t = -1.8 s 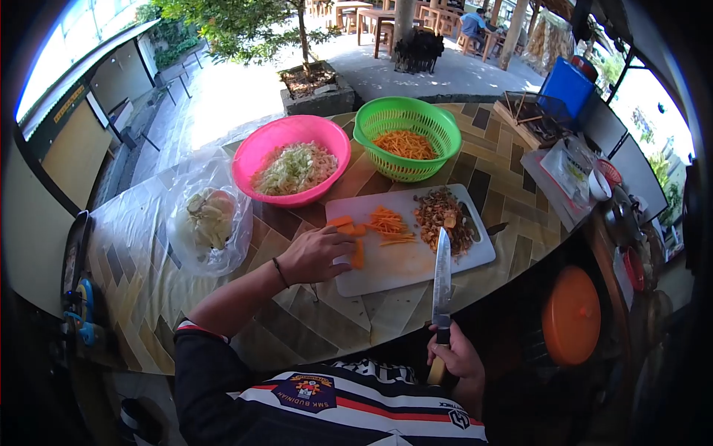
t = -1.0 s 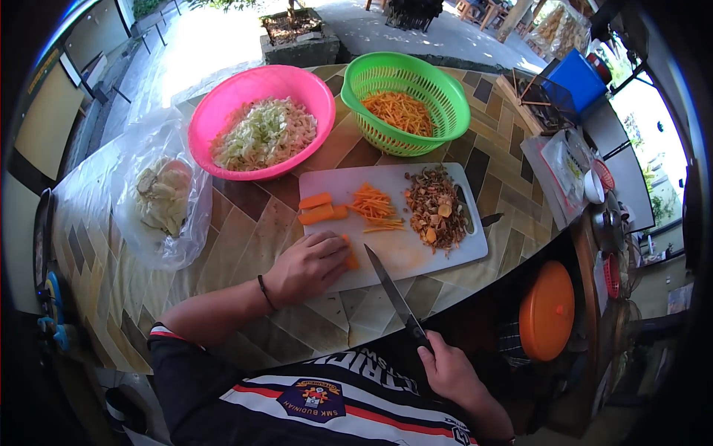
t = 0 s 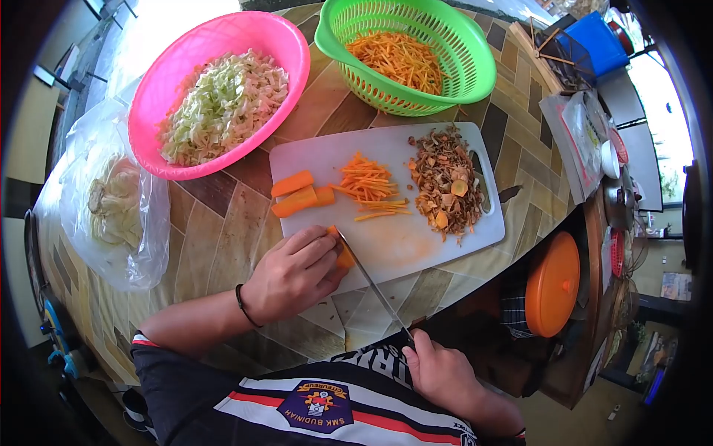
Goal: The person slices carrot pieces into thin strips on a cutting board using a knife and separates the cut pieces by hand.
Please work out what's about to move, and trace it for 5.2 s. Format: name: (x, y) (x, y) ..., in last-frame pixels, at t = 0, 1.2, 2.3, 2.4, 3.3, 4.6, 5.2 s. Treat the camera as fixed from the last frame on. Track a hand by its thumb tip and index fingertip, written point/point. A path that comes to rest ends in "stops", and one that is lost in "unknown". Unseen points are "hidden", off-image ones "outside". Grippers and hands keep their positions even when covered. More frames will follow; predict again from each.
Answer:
kitchen knife: (381, 297) (392, 309) (383, 301) (383, 301) (371, 288) (446, 300) (444, 291)
carrot chunk: (342, 249) (338, 247) (339, 246) (340, 245) (340, 250) (322, 242) (322, 242)
left hand: (336, 273)/(336, 251) (335, 271)/(336, 252) (335, 272)/(335, 252) (335, 272)/(335, 252) (334, 272)/(338, 250) (362, 259)/(367, 249) (369, 265)/(379, 252)
right hand: (402, 353)/(414, 342) (415, 363)/(430, 359) (402, 355)/(416, 351) (402, 355)/(416, 352) (387, 342)/(405, 340) (467, 332)/(479, 318) (474, 321)/(485, 303)

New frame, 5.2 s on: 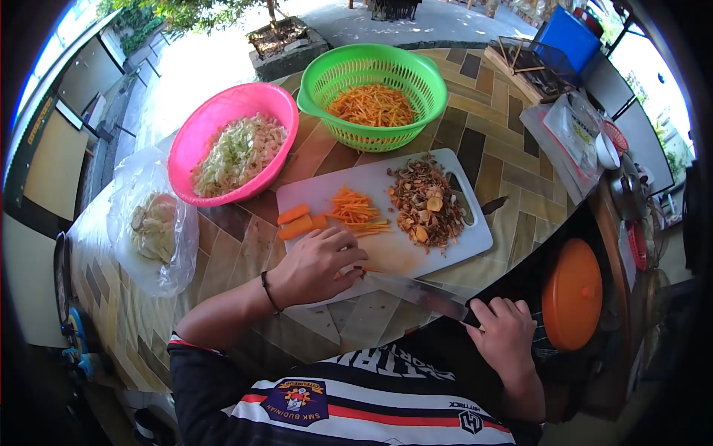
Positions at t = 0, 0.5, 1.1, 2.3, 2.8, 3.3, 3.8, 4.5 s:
kitchen knife: (433, 300) (426, 325) (404, 311) (402, 318) stops
left hand: (354, 272)/(360, 260) (339, 271)/(355, 261) (321, 274)/(335, 265) (344, 308)/(358, 271) stops
right hand: (469, 328)/(474, 307) (461, 360)/(469, 345) (430, 359)/(436, 343) (423, 370)/(431, 354) (422, 371)/(431, 356) (417, 374)/(431, 362) (412, 373)/(430, 369) (420, 372)/(437, 369)

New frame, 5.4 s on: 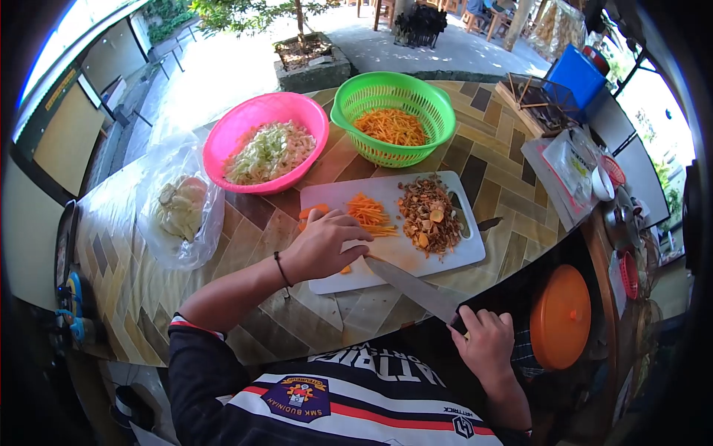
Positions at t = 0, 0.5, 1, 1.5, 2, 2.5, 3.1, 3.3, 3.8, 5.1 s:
kitchen knife: (427, 297) (433, 291) (433, 283) (427, 282) (416, 286) (374, 298) (375, 295) (374, 296) (375, 296) (371, 302)
thin carrot slice: (373, 258) (371, 227) hidden hidden hidden hidden hidden hidden hidden hidden
left hand: (364, 251)/(366, 243) (367, 231)/(368, 225) (359, 252)/(360, 246) (361, 265)/(366, 259) (341, 239)/(346, 226) (335, 276)/(331, 258) stops
right hand: (453, 331)/(463, 313) (455, 329)/(469, 313) (436, 328)/(452, 321) (426, 326)/(441, 320) (423, 332)/(435, 323) (396, 340)/(406, 329) (393, 339)/(407, 330) (391, 340)/(405, 332) (392, 339)/(405, 334) (381, 339)/(400, 342)

